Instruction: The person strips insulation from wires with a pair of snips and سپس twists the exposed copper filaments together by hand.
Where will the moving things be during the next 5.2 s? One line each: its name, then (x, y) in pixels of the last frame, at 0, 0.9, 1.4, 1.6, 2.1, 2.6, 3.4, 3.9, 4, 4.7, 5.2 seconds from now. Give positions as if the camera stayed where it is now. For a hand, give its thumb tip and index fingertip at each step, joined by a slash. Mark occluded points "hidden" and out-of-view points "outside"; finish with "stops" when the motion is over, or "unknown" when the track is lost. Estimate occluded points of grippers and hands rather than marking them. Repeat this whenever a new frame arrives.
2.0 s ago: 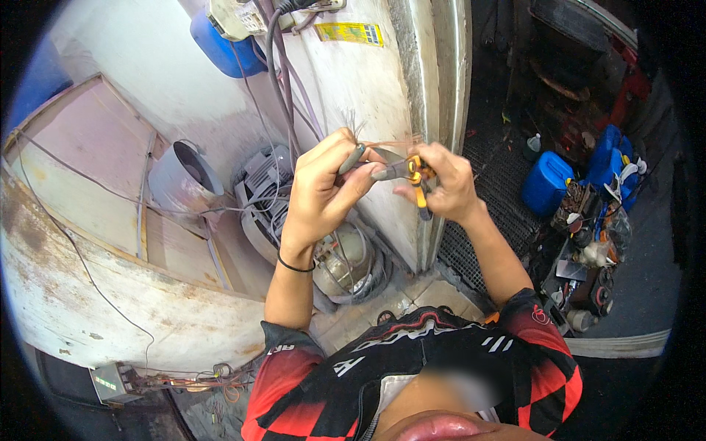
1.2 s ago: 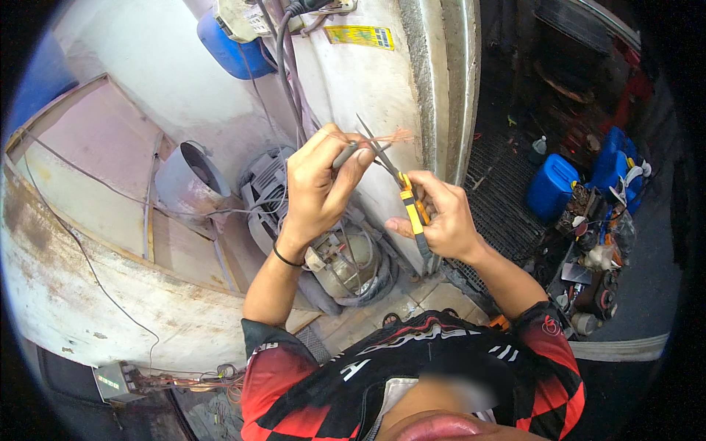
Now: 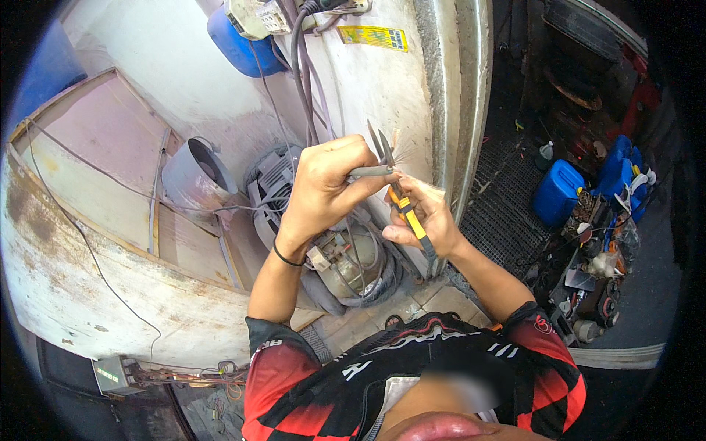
yellow and black handled snips: (396, 191) (413, 165) (403, 175) (394, 185) (382, 199) (408, 188) (405, 179) (396, 186) (394, 186) (389, 201) (379, 201)
dark grey cable with stripped end: (371, 171) (344, 162) (341, 179) (350, 180) (355, 177) (326, 177) (325, 165) (340, 163) (340, 162) (353, 172) (346, 172)
light purple cable with stripped end: (327, 117) (363, 127) (327, 119) (332, 113) (332, 126) (334, 131) (364, 154) (381, 150) (381, 150) (321, 126) (320, 129)
left hand: (388, 174)/(367, 171) (364, 181)/(380, 187) (390, 193)/(369, 173) (393, 176)/(366, 175) (366, 183)/(349, 177) (344, 186)/(322, 177) (350, 166)/(354, 167) (364, 162)/(362, 160) (362, 162)/(361, 163) (372, 175)/(358, 168) (362, 173)/(333, 175)
right hand: (383, 231)/(383, 191) (432, 147)/(423, 127) (395, 207)/(397, 163) (381, 228)/(383, 182) (373, 239)/(370, 203) (396, 225)/(396, 192) (399, 224)/(392, 177) (390, 230)/(382, 185) (388, 229)/(381, 186) (377, 238)/(374, 204) (369, 235)/(368, 213)

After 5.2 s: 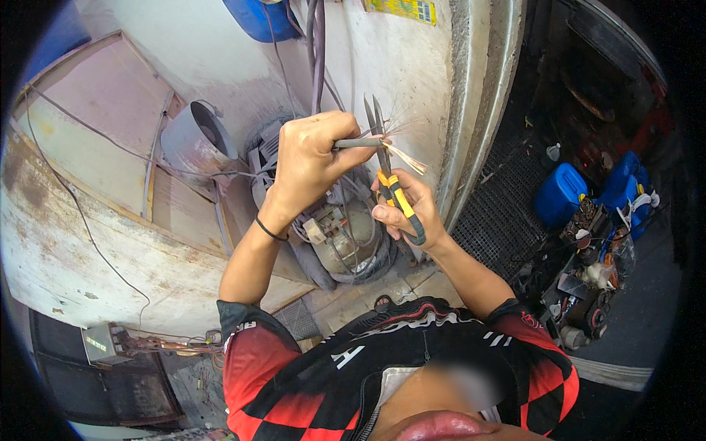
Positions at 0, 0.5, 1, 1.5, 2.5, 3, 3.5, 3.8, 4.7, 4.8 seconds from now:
yellow and black handled snips: (387, 176) (415, 182) (420, 192) (531, 248) hidden hidden hidden hidden hidden hidden
dark grey cable with stripped end: (357, 142) (311, 144) (317, 142) (327, 132) (355, 132) (341, 142) (315, 131) (325, 113) (308, 137) (308, 138)
light purple cable with stripped end: (333, 94) (324, 126) (336, 121) hidden hidden (347, 98) (342, 94) (365, 68) (358, 112) (354, 111)
left hand: (374, 144)/(343, 143) (343, 148)/(313, 145) (340, 142)/(339, 140) (352, 125)/(353, 109) (370, 123)/(366, 117) (377, 132)/(364, 123) (344, 124)/(327, 117) (308, 126)/(306, 111) (313, 160)/(306, 146) (317, 161)/(308, 148)
right hand: (374, 211)/(375, 188) (399, 210)/(403, 188) (410, 230)/(426, 185) (518, 258)/(531, 251) (552, 309)/(556, 306) (425, 192)/(421, 171) (357, 118)/(349, 119) (393, 75)/(368, 81) (362, 126)/(356, 116) (359, 128)/(354, 118)

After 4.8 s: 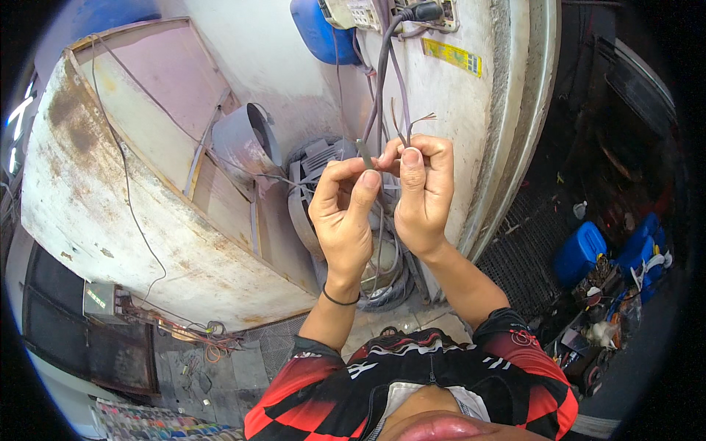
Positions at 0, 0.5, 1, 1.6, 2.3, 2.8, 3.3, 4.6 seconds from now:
dark grey cable with stripped end: (365, 155) (365, 157) (366, 155) (359, 150) (356, 153) (357, 155) (370, 155) (381, 162)
light purple cable with stripped end: (407, 140) (398, 128) (406, 127) (400, 120) (400, 118) (399, 121) (402, 120) (409, 120)
left hand: (370, 175)/(364, 164) (371, 176)/(362, 164) (373, 174)/(366, 162) (359, 160)/(355, 156) (357, 161)/(351, 154) (351, 162)/(348, 150) (354, 166)/(343, 153) (393, 182)/(362, 153)
right hand: (409, 154)/(406, 145) (382, 162)/(382, 157) (378, 161)/(379, 152) (377, 160)/(375, 155) (370, 161)/(366, 151) (370, 160)/(374, 154) (381, 157)/(383, 149) (396, 162)/(398, 150)

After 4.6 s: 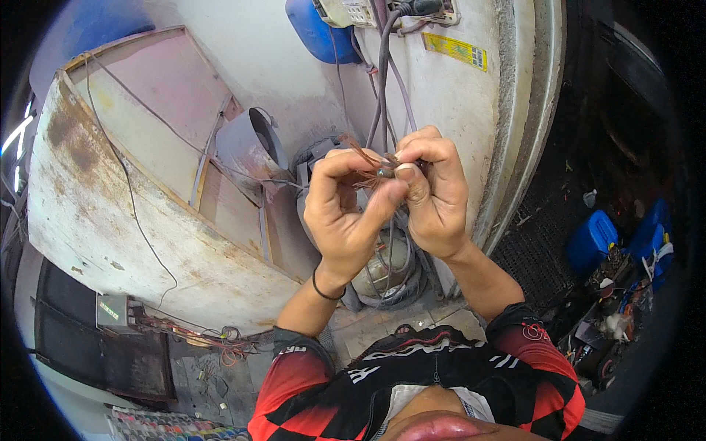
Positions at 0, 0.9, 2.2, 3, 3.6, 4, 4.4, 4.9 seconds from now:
dark grey cable with stripped end: (386, 170) (409, 184) (415, 196) (422, 189) (416, 203) (413, 206) (406, 190) (415, 194)
light purple cable with stripped end: (413, 123) (416, 141) (463, 205) (480, 195) (477, 203) (476, 205) (455, 217) (474, 206)
left hand: (399, 189)/(366, 161) (364, 185)/(372, 168) (361, 164)/(357, 142) (366, 241)/(390, 224) (347, 202)/(374, 184) (365, 212)/(389, 196) (377, 171)/(366, 195) (356, 192)/(378, 181)
right hand: (402, 169)/(403, 156) (416, 150)/(413, 148) (412, 203)/(456, 184) (421, 187)/(471, 175) (411, 204)/(463, 181) (416, 211)/(463, 188) (406, 200)/(447, 191) (414, 202)/(457, 180)

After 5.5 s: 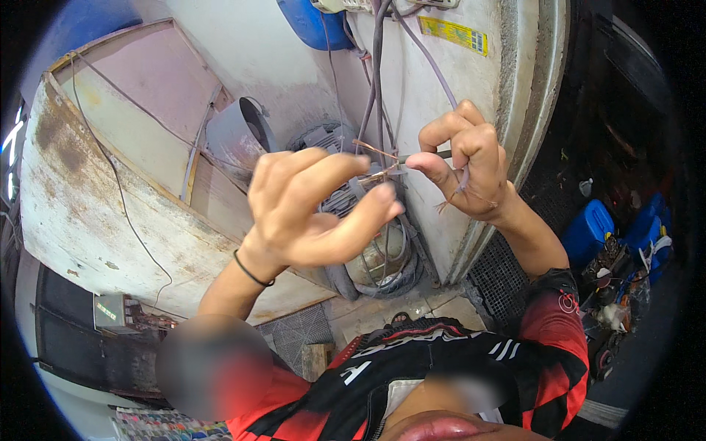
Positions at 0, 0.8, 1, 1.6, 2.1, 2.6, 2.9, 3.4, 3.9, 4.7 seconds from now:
dark grey cable with stripped end: (410, 159) (407, 151) (405, 156) (407, 157) (413, 170) (406, 186) (404, 184) (410, 186) (418, 183) (418, 188)
light purple cable with stripped end: (463, 180) (460, 188) (460, 191) (463, 192) (468, 204) (459, 230) (458, 220) (473, 206) (478, 215) (486, 210)
left hand: (390, 204)/(382, 189) (369, 177)/(348, 146) (380, 178)/(365, 169) (374, 186)/(350, 163) (306, 157)/(324, 179) (367, 180)/(355, 198) (323, 149)/(321, 152) (346, 186)/(354, 185) (345, 178)/(332, 155) (341, 184)/(352, 190)
right hand: (405, 165)/(454, 151) (403, 155)/(449, 155) (402, 160)/(449, 158) (405, 161)/(455, 159) (409, 175)/(458, 170) (406, 194)/(454, 192) (407, 194)/(449, 188) (409, 198)/(461, 184) (418, 192)/(460, 179) (415, 195)/(464, 176)

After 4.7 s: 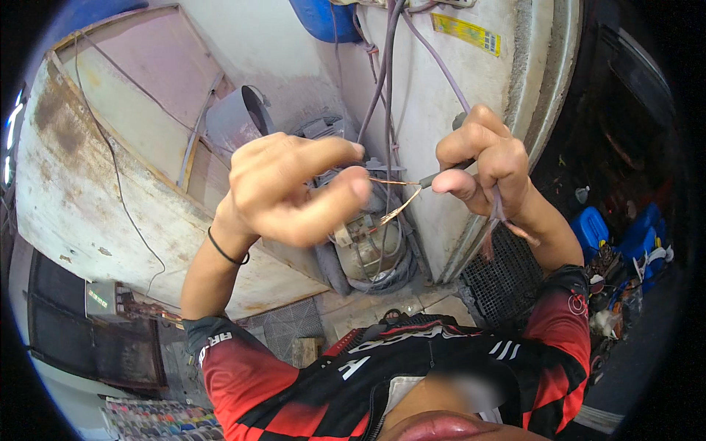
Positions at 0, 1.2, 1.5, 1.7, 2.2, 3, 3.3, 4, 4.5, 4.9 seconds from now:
dark grey cable with stripped end: (430, 180) (397, 152) (411, 155) (389, 143) (406, 137) (424, 116) (395, 111) (335, 115) (366, 122) (372, 122)
light purple cable with stripped end: (496, 204) (441, 156) (431, 157) (434, 167) (436, 151) (487, 123) (462, 123) (465, 75) (411, 99) (407, 100)
left hand: (351, 173)/(368, 177) (393, 213)/(390, 153) (402, 181)/(396, 152) (397, 172)/(375, 175) (378, 175)/(389, 140) (287, 115)/(276, 92) (399, 120)/(386, 107) (325, 115)/(334, 97) (354, 127)/(322, 104) (365, 131)/(324, 102)
right hand: (426, 187)/(477, 170) (401, 151)/(433, 130) (392, 156)/(420, 133) (397, 148)/(432, 136) (398, 140)/(430, 124) (433, 113)/(470, 116) (414, 115)/(438, 118) (473, 77)/(454, 95) (416, 100)/(405, 88) (414, 102)/(404, 90)

